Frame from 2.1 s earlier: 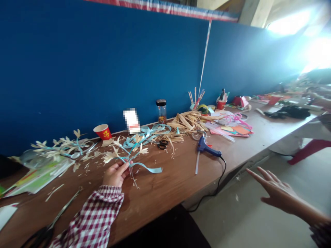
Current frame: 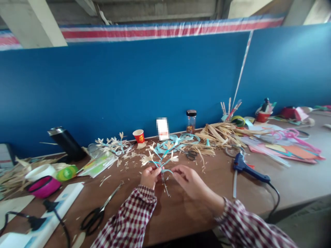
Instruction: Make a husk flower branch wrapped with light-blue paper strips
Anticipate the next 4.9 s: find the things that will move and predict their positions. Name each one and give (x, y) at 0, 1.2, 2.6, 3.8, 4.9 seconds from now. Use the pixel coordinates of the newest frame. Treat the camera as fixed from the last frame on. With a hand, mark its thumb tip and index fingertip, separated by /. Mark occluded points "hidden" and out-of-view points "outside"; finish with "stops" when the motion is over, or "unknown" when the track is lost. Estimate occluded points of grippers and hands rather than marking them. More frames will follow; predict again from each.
right hand: (175, 175)/(172, 175) (168, 171)/(168, 174) (166, 176)/(166, 180) (166, 167)/(164, 169) (166, 167)/(165, 170)

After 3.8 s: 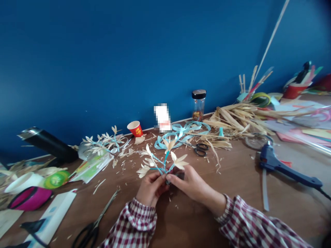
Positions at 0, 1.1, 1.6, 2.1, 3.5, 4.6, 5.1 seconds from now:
right hand: (169, 174)/(167, 175) (169, 173)/(168, 175) (169, 173)/(168, 175) (171, 179)/(169, 180) (171, 176)/(171, 176) (173, 176)/(171, 179) (191, 176)/(190, 175)

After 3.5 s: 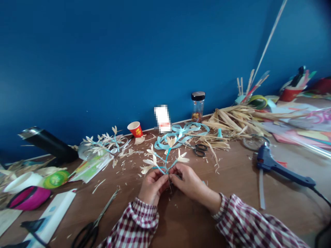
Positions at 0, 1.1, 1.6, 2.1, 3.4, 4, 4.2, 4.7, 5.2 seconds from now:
husk flower branch with light-blue paper strip: (166, 167) (167, 166) (167, 167) (166, 170) (169, 169) (168, 169) (168, 169) (169, 170) (168, 174)
blue hot glue gun: (273, 164) (273, 164) (273, 164) (273, 164) (276, 164) (274, 163) (289, 159) (213, 179) (214, 179)
left hand: (169, 174)/(165, 172) (167, 173)/(164, 168) (168, 176)/(165, 171) (168, 178)/(168, 174) (170, 177)/(166, 172) (169, 176)/(166, 172) (169, 177)/(167, 172) (169, 177)/(162, 169) (161, 187)/(166, 184)
right hand: (171, 176)/(171, 176) (172, 176)/(170, 178) (190, 176)/(190, 175) (177, 195)/(172, 193) (287, 173)/(282, 165) (289, 173)/(279, 161) (296, 171)/(286, 166) (216, 190)/(215, 195) (218, 193)/(217, 198)

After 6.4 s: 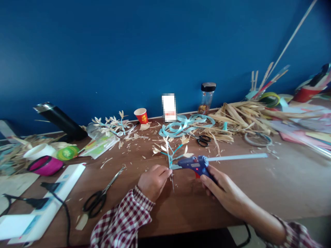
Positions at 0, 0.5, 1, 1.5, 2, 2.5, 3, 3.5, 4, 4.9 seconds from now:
blue hot glue gun: (197, 165) (193, 166) (191, 165) (191, 166) (191, 163) (189, 163) (188, 161) stops
right hand: (202, 175)/(203, 182) (200, 173)/(200, 182) (198, 172)/(200, 183) (197, 172)/(199, 181) (197, 170)/(197, 178) (196, 169)/(195, 174) (195, 166)/(195, 173) (190, 165)/(189, 170) (189, 165)/(186, 167) (190, 161)/(195, 175)

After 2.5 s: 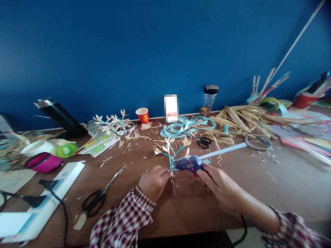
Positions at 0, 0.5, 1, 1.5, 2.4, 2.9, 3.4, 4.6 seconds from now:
right hand: (198, 170)/(197, 176) (197, 168)/(197, 174) (192, 166)/(191, 171) (192, 167)/(189, 168) (192, 163)/(197, 176) (191, 165)/(196, 177) (191, 165)/(197, 177) (192, 165)/(197, 175)

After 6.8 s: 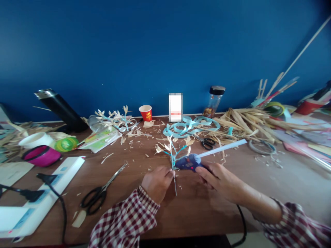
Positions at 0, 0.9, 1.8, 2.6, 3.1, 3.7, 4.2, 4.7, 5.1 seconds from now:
blue hot glue gun: (191, 163) (193, 162) (192, 162) (217, 170) (269, 155) (278, 157) stops
right hand: (197, 168)/(199, 177) (199, 166)/(204, 177) (198, 166)/(203, 177) (221, 179)/(214, 168) (271, 162)/(276, 156) (215, 162)/(216, 162) (182, 158)/(180, 159) (178, 158)/(179, 159) (183, 162)/(183, 166)

